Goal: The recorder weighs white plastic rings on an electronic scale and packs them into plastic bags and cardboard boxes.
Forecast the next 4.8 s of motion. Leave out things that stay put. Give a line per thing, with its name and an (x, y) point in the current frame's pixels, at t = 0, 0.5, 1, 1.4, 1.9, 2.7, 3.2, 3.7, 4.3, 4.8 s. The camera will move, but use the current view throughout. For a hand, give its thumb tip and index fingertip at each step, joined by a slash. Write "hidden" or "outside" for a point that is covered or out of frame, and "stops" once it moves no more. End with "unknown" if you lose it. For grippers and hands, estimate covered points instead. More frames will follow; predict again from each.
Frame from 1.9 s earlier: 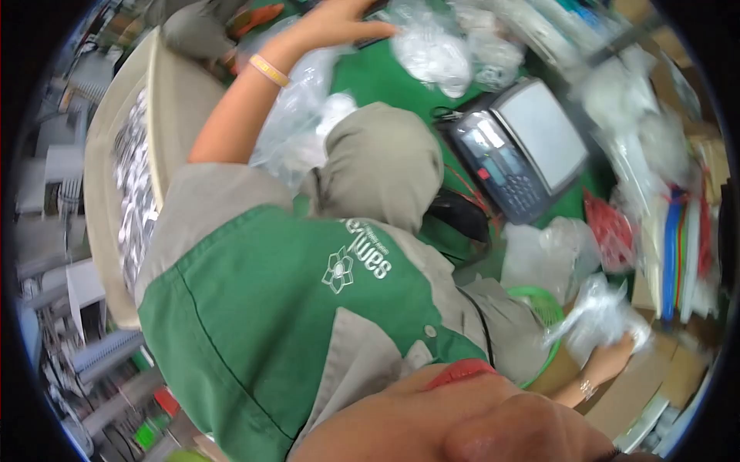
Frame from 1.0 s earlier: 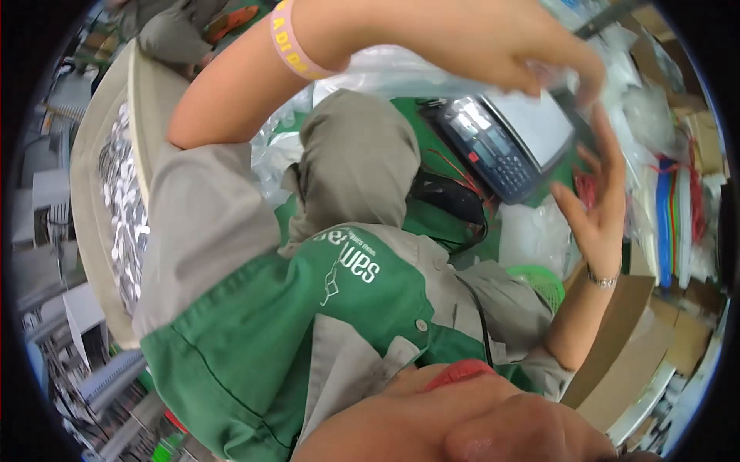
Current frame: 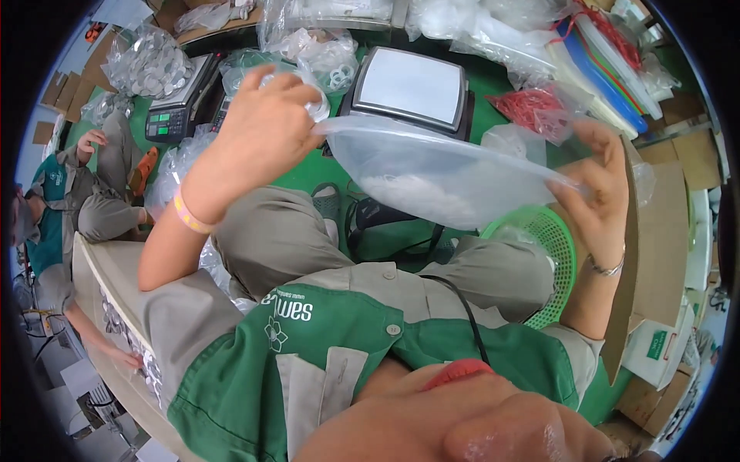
clear bag of white rings: (439, 179) (424, 189) (432, 198) (423, 189) (405, 204) (398, 200) (361, 208) (602, 226) hidden hidden
clear bag of white rings: (220, 275) (220, 275) (220, 275) (220, 275) (220, 275) (220, 275) (220, 275) (220, 275) (238, 305) (254, 127)
left hand: (306, 132)/(306, 121) (438, 146)/(464, 96) (438, 129)/(434, 136) (424, 173)/(431, 159) (419, 145)/(403, 137) (414, 135)/(438, 113) (448, 226)/(461, 218) (211, 240)/(184, 204) (235, 245)/(243, 242) (231, 36)/(248, 35)
right hand: (559, 184)/(573, 183) (511, 139)/(509, 127) (475, 109)/(467, 138) (440, 171)/(438, 118) (436, 147)/(438, 170) (420, 226)/(418, 110) (378, 189)/(375, 178) (585, 253)/(599, 234) (524, 197)/(524, 166) (400, 177)/(389, 104)

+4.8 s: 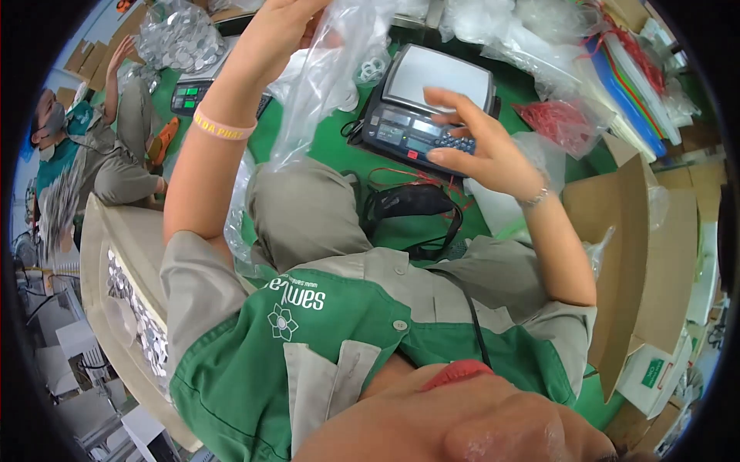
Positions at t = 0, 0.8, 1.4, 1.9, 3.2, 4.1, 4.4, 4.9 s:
clear bag of white rings: (324, 75) (452, 138) (466, 137) (479, 128) (477, 100) (509, 148) (506, 187) (500, 165)
left hand: (303, 2)/(319, 4) (437, 64)/(454, 74) (363, 71)/(374, 69) (372, 44)/(383, 35) outside (466, 33)/(497, 70) (491, 157)/(494, 144) (499, 105)/(481, 111)
right hand: (435, 161)/(432, 93) (493, 122)/(514, 79) (510, 110)/(526, 112) (571, 128)/(575, 125) (575, 155)/(561, 126) (551, 121)/(538, 119) (488, 145)/(482, 118) (518, 113)/(502, 127)

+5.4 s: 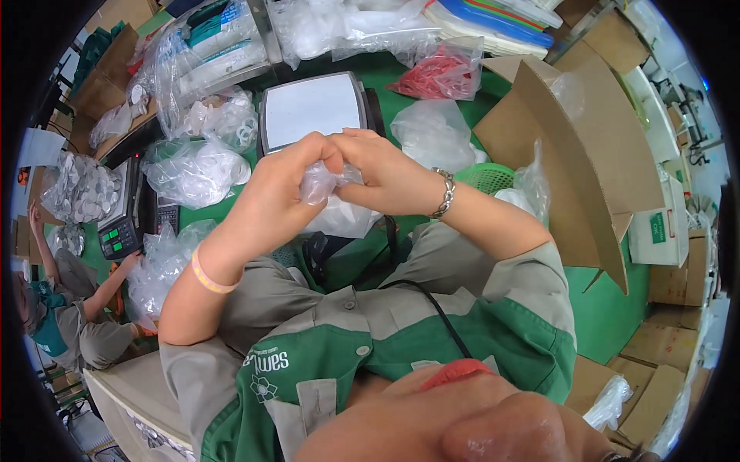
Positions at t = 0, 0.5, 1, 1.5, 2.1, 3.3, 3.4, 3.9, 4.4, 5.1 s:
clear bag of white rings: (341, 210) (337, 235) (353, 162) (326, 226) (321, 207) hidden hidden hidden hidden hidden
clear bag of white rings: (197, 173) (197, 173) (197, 173) (197, 173) (197, 173) (133, 184) (142, 170) (325, 206) (278, 209) (314, 219)
left hand: (325, 189)/(332, 167) (315, 183)/(302, 173) (263, 156)/(245, 152) (338, 176)/(354, 144) (447, 272)/(440, 258) (202, 115)/(206, 90) (226, 135)/(236, 110) (273, 289)/(257, 267) (198, 201)/(159, 209) (247, 190)/(301, 206)
right hand: (340, 192)/(324, 163) (328, 163)/(324, 182) (400, 96)/(416, 123) (348, 231)/(311, 145) (380, 204)/(366, 193) (329, 159)/(301, 101) (306, 170)/(269, 93) (400, 267)/(394, 245) (485, 147)/(500, 137) (386, 111)/(391, 121)

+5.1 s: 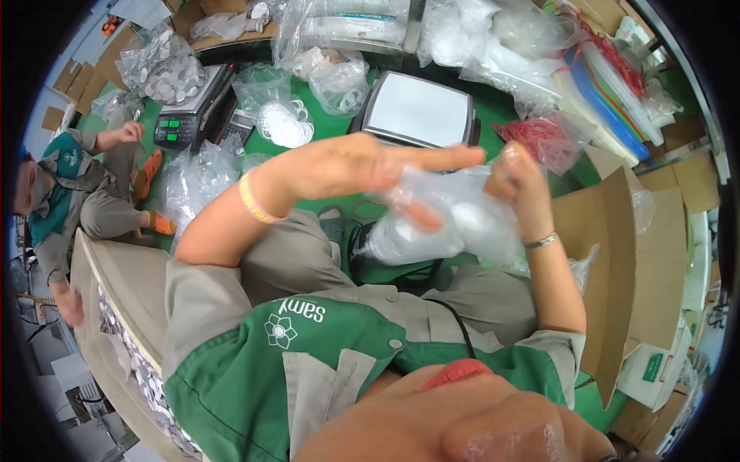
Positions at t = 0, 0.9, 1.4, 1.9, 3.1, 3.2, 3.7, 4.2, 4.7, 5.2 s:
clear bag of white rings: (439, 222) (396, 225) (435, 216) (414, 233) (430, 213) (435, 206) (426, 281) (566, 284) (533, 278) (533, 278)
clear bag of white rings: (277, 115) (277, 115) (277, 115) (277, 115) (277, 115) (277, 115) (277, 115) (277, 115) (281, 127) (294, 179)
left hand: (401, 164)/(433, 204) (473, 168)/(448, 169) (435, 199)/(456, 196) (436, 194)/(411, 185) (457, 165)/(469, 149) (456, 152)/(470, 142) (493, 266)/(507, 249) (326, 135)/(324, 115) (304, 162)/(301, 153) (322, 144)/(313, 126)
right hand: (514, 157)/(512, 167) (462, 197)/(461, 203) (472, 195)/(463, 143) (504, 187)/(503, 200) (506, 234)/(514, 136) (463, 248)/(467, 159) (487, 221)/(486, 192) (574, 322)/(587, 303) (555, 237)/(558, 217) (516, 239)/(516, 220)

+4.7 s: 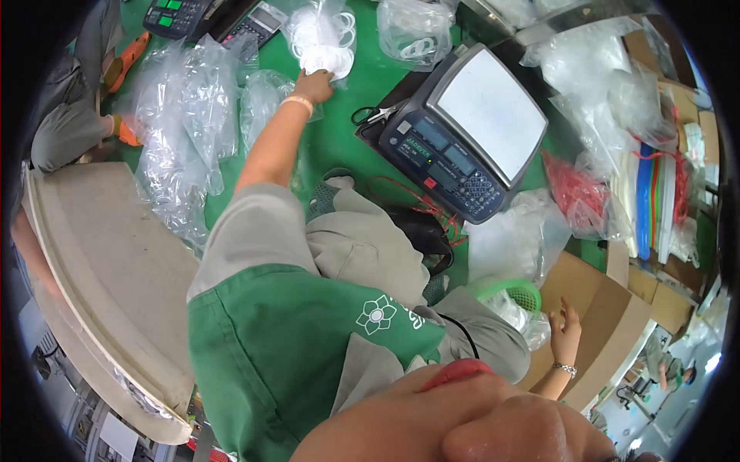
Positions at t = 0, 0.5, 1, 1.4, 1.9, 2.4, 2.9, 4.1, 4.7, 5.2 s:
clear bag of white rings: (321, 44) (322, 134) (454, 262) (510, 456) (529, 413) (573, 385) (577, 406) outside outside (541, 451)
left hand: (331, 94)/(330, 79) (371, 94)/(368, 65) (421, 259)/(428, 249) (478, 420)/(488, 437) (483, 405)/(496, 394) (589, 291)/(609, 271) (543, 325)/(520, 309) (566, 364)/(571, 355) (546, 359)/(556, 366) (552, 307)/(549, 298)
right hand: (552, 317)/(563, 301) (522, 299)/(530, 281) (534, 335)/(570, 311) (521, 335)/(517, 325) (511, 386)/(526, 380) (596, 398)/(602, 399) (636, 396)/(622, 396) (538, 359)/(546, 377) (559, 375)/(544, 345) (587, 365)/(572, 367)

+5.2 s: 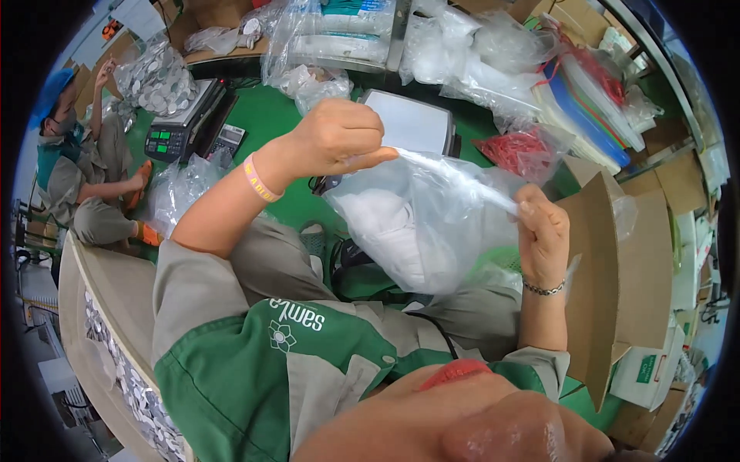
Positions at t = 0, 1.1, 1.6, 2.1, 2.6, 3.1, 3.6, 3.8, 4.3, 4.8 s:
clear bag of white rings: (507, 319) (507, 319) (507, 319) (507, 319) (507, 319) (507, 319) (507, 319) (507, 319) (492, 323) (500, 311)
clear bag of white rings: (416, 225) (414, 293) (544, 267) (504, 307) (583, 380) outside hidden hidden hidden hidden
left hand: (389, 158)/(367, 149) (433, 301)/(455, 295) (411, 168)/(429, 146) (425, 199)/(440, 198) (411, 233)/(422, 235) (421, 230)/(429, 231) (418, 230)/(430, 230) (409, 219)/(420, 218) (389, 195)/(398, 193) (402, 201)/(411, 199)
right hand: (526, 206)/(519, 223) (392, 249)/(379, 219) (557, 264)/(566, 259) (505, 316)/(507, 321) (615, 406)/(627, 399) outside outside outside (480, 325)/(501, 308) (517, 316)/(527, 313)

